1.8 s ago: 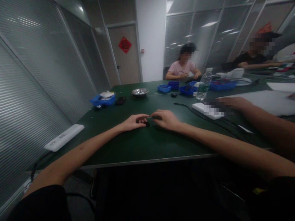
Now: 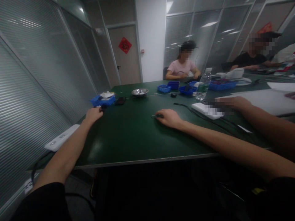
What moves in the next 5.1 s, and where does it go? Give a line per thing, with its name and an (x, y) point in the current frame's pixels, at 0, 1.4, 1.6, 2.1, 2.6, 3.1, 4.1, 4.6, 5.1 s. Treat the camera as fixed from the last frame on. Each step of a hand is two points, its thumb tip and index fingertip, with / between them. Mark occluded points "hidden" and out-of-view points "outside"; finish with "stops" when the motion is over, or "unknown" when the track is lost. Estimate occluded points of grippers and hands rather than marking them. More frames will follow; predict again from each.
small black block: (103, 109) (104, 107) (104, 107) (104, 107) (103, 108) (133, 114) (145, 122) stops
thin metal tweezers: (156, 116) (156, 116) (157, 116) (156, 116) (156, 116) (154, 118) (152, 121) stops
left hand: (103, 113)/(101, 112) (101, 112)/(103, 109) (101, 113)/(103, 110) (101, 112)/(102, 110) (101, 112)/(102, 110) (132, 116)/(134, 112) (144, 123)/(145, 121) stops
right hand: (158, 119)/(156, 116) (158, 119)/(156, 116) (158, 119)/(156, 116) (158, 119)/(156, 116) (158, 119)/(156, 116) (155, 121)/(153, 118) (154, 124)/(151, 121) (154, 124)/(151, 121) (153, 125)/(147, 121)

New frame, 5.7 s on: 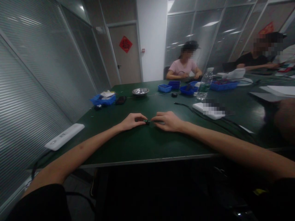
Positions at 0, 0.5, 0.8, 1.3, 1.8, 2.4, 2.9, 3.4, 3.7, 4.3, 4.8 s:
small black block: (147, 123) (147, 123) (147, 123) (147, 123) (147, 124) (147, 123) (147, 123) (141, 116) (145, 122) (117, 109) (103, 108)
thin metal tweezers: (153, 121) (152, 122) (152, 122) (152, 122) (152, 121) (153, 117) (156, 115) stops
left hand: (146, 124)/(147, 120) (145, 124)/(148, 121) (145, 124)/(148, 122) (145, 124)/(148, 121) (144, 124)/(148, 121) (145, 124)/(149, 116) (146, 125)/(151, 122) (140, 119)/(143, 117) (145, 124)/(148, 123) (118, 110)/(119, 108) (103, 111)/(104, 109)
right hand: (156, 125)/(151, 121) (154, 125)/(149, 122) (155, 125)/(149, 121) (155, 125)/(149, 122) (154, 125)/(149, 122) (154, 119)/(150, 115) (157, 117)/(155, 114) stops

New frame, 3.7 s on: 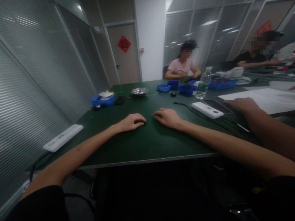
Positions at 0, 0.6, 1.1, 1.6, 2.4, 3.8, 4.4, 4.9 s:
small black block: (144, 122) (115, 109) (102, 108) stops
left hand: (144, 124)/(147, 123) (117, 110)/(117, 108) (102, 112)/(103, 109) stops

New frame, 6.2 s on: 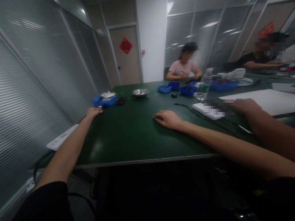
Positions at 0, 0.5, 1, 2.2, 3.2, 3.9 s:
small black block: (102, 110) (126, 113) (146, 121) (148, 124) (148, 122) (142, 118)
thin metal tweezers: (155, 117) (154, 118) (153, 121) (152, 122) (155, 119) (157, 120)
left hand: (106, 109)/(102, 110) (126, 114)/(126, 113) (144, 122)/(147, 120) (146, 125)/(148, 124) (146, 125)/(148, 122) (141, 120)/(143, 118)
right hand: (157, 120)/(154, 118) (155, 121)/(153, 119) (155, 124)/(151, 122) (151, 125)/(149, 123) (156, 115)/(156, 118) (160, 113)/(158, 119)

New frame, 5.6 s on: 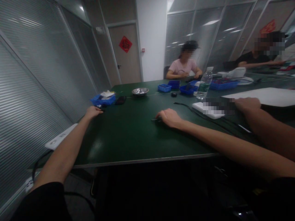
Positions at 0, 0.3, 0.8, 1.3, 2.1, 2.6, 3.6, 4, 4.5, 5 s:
small black block: (103, 109) (103, 109) (103, 109) (103, 109) (103, 109) (103, 109) (132, 113) (146, 122) stops
left hand: (103, 112)/(101, 112) (102, 113)/(102, 109) (102, 112)/(102, 110) (100, 113)/(101, 110) (100, 111)/(100, 109) (99, 111)/(100, 109) (130, 114)/(133, 110) (145, 124)/(149, 116) (145, 124)/(146, 121) (144, 124)/(146, 121)
right hand: (160, 114)/(158, 118) (159, 113)/(157, 118) (159, 113)/(157, 118) (159, 113)/(157, 118) (159, 114)/(157, 118) (159, 114)/(157, 118) (155, 120)/(154, 119) (154, 123)/(152, 121) (154, 124)/(152, 122) (152, 124)/(150, 122)

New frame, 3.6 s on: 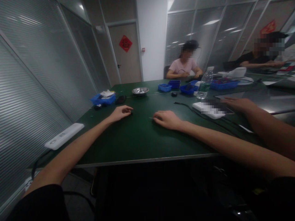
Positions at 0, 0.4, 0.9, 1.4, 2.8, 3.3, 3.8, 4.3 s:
small black block: (132, 112) (146, 122) (146, 122) (146, 123) (140, 124) (117, 112) (105, 109) (103, 106)
left hand: (130, 114)/(133, 110) (145, 123)/(149, 116) (145, 123)/(146, 121) (144, 124)/(146, 121) (138, 126)/(139, 124) (116, 114)/(116, 112) (106, 113)/(106, 109) (99, 113)/(101, 108)

